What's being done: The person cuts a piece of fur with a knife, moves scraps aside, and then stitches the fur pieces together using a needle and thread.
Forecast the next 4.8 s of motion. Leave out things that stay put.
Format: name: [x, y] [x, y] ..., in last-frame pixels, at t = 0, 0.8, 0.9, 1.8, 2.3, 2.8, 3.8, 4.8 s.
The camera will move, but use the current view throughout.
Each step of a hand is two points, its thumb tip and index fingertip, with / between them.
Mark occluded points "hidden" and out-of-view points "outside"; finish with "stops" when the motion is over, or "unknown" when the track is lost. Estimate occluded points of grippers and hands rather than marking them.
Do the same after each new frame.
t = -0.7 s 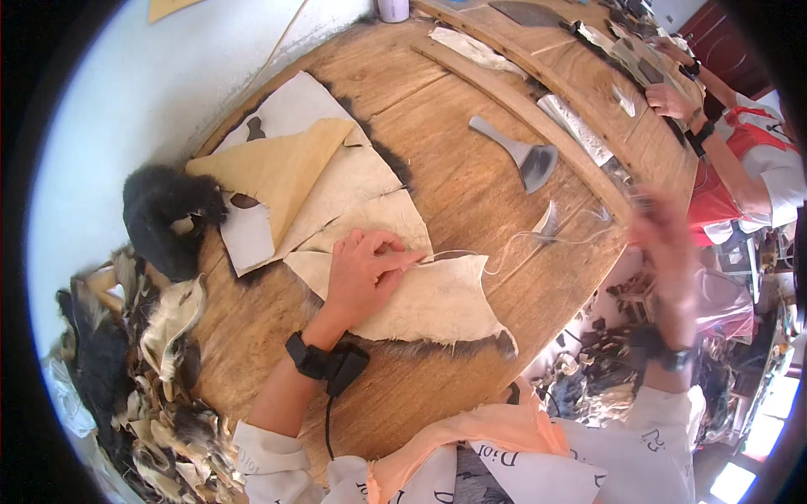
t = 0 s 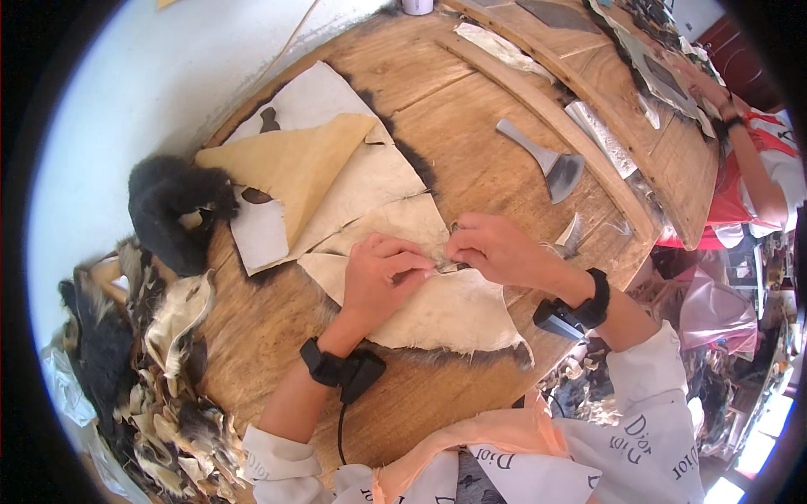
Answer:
needle with white thread: [451, 261] [444, 268] [443, 269] [509, 292] [567, 312] [503, 266] [460, 264] [464, 268]
left hand: [422, 274]/[427, 268] [424, 273]/[429, 267] [424, 274]/[429, 268] [423, 269]/[425, 259] [426, 273]/[440, 257] stops
right hand: [456, 254]/[454, 254] [454, 272]/[452, 251] [454, 271]/[452, 250] [442, 312]/[433, 308] [676, 304]/[666, 297] [513, 255]/[509, 246] [474, 257]/[475, 257] [471, 263]/[470, 261]

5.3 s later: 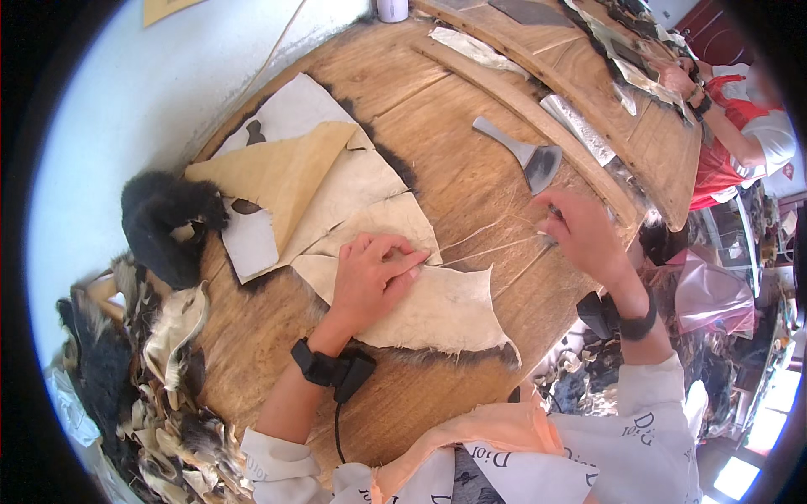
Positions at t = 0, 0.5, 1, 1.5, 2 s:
needle with white thread: [504, 234] [574, 281] [572, 340] [416, 280] [440, 283]
right hand: [542, 216]/[541, 207] [691, 294]/[683, 278] [721, 405]/[708, 396] [452, 301]/[450, 293] [475, 301]/[469, 293]

